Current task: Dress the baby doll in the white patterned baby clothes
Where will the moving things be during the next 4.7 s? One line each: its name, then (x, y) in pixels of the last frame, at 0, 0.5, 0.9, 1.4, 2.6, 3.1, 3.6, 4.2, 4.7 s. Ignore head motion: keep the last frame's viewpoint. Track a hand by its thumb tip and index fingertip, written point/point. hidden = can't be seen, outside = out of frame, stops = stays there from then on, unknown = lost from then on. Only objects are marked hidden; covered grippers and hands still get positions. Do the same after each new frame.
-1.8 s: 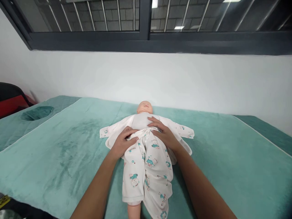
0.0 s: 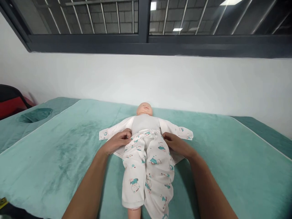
white patterned baby pants: (148, 167) (146, 167) (143, 163) (143, 160) (145, 161) (145, 156) stops
left hand: (133, 140)/(128, 142) (130, 151)/(132, 152) (127, 147)/(133, 138) (128, 142)/(131, 136) (128, 133)/(128, 135) (128, 118)/(126, 121) (132, 119)/(133, 120) (130, 116)/(130, 117) (127, 124)/(129, 122)
right hand: (161, 140)/(163, 143) (162, 145)/(161, 144) (159, 142)/(159, 143) (156, 138)/(163, 140) (159, 130)/(157, 129) (155, 118)/(155, 121) (151, 116)/(152, 120) (149, 114)/(152, 118) (156, 121)/(154, 120)

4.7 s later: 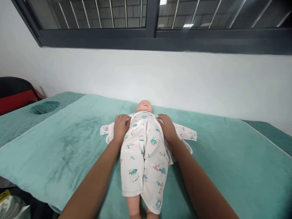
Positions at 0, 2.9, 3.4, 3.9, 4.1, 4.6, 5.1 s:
right hand: (159, 120)/(157, 119) (156, 135)/(152, 123) (155, 134)/(152, 125) (155, 129)/(155, 127) (156, 129)/(155, 129) (165, 143)/(163, 138) (144, 195)/(139, 197)

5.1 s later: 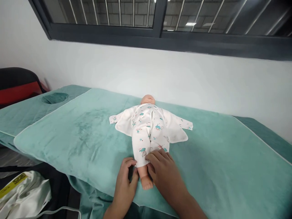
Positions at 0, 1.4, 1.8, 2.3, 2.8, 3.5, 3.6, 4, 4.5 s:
white patterned baby pants: (149, 134) (150, 141) (152, 139) (156, 144) (151, 146) stops
left hand: (135, 168)/(137, 164) (140, 185)/(140, 180) (154, 186)/(158, 171) (166, 188)/(168, 181) (133, 161)/(135, 157) (139, 140)/(143, 134) (138, 140)/(141, 136) (136, 148)/(138, 146) (120, 128)/(117, 125)
right hand: (151, 163)/(147, 163) (162, 180)/(157, 176) (165, 177)/(161, 173) (178, 191)/(175, 192) (182, 176)/(178, 177) (167, 148)/(162, 147) (168, 149)/(163, 148) (169, 148)/(164, 148) (181, 135)/(184, 132)

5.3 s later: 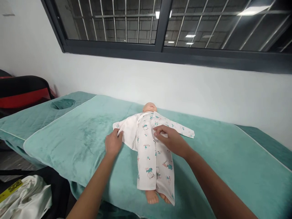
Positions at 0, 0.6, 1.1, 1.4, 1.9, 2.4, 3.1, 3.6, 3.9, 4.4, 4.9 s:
left hand: (121, 132)/(120, 132) (117, 130)/(118, 131) (116, 130)/(117, 130) (116, 130)/(118, 130) (116, 130)/(117, 131) (122, 130)/(124, 128) (154, 139)/(158, 142) (150, 112)/(151, 112) (148, 111)/(151, 110) (151, 109)/(151, 111) (152, 110)/(152, 111)
right hand: (157, 134)/(158, 137) (140, 115)/(142, 115) (138, 116)/(140, 116) (140, 115)/(140, 114) (140, 115)/(141, 114) (134, 121)/(128, 122) (157, 113)/(155, 114) (152, 114)/(157, 116) (156, 113)/(156, 115) (153, 111)/(152, 111) (152, 113)/(152, 112)

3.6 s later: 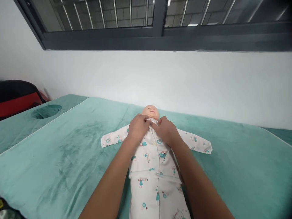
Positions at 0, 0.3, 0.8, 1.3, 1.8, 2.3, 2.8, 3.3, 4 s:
right hand: (152, 124)/(159, 125) (157, 122)/(157, 124) (154, 120)/(151, 119) (151, 122)/(152, 120) (150, 125)/(151, 119) (154, 122)/(154, 120) (158, 123)/(153, 123) (158, 124)/(151, 121) (158, 123)/(154, 122)

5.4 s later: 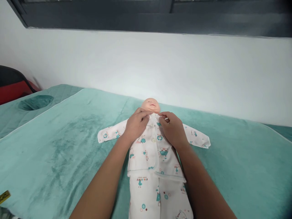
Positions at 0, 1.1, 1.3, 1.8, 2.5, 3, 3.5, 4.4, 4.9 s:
left hand: (148, 116)/(154, 114) (150, 122)/(148, 126) (150, 122)/(148, 125) (154, 123)/(152, 125) (155, 123)/(151, 126) (156, 125)/(151, 127) (152, 126)/(152, 122) (152, 126)/(151, 123) (155, 126)/(153, 122)
right hand: (163, 118)/(159, 116) (154, 128)/(159, 134) (155, 129)/(159, 133) (158, 122)/(161, 129) (158, 121)/(158, 128) (155, 130)/(156, 126) (154, 130)/(155, 125) (156, 126)/(155, 125) (157, 125)/(156, 124)

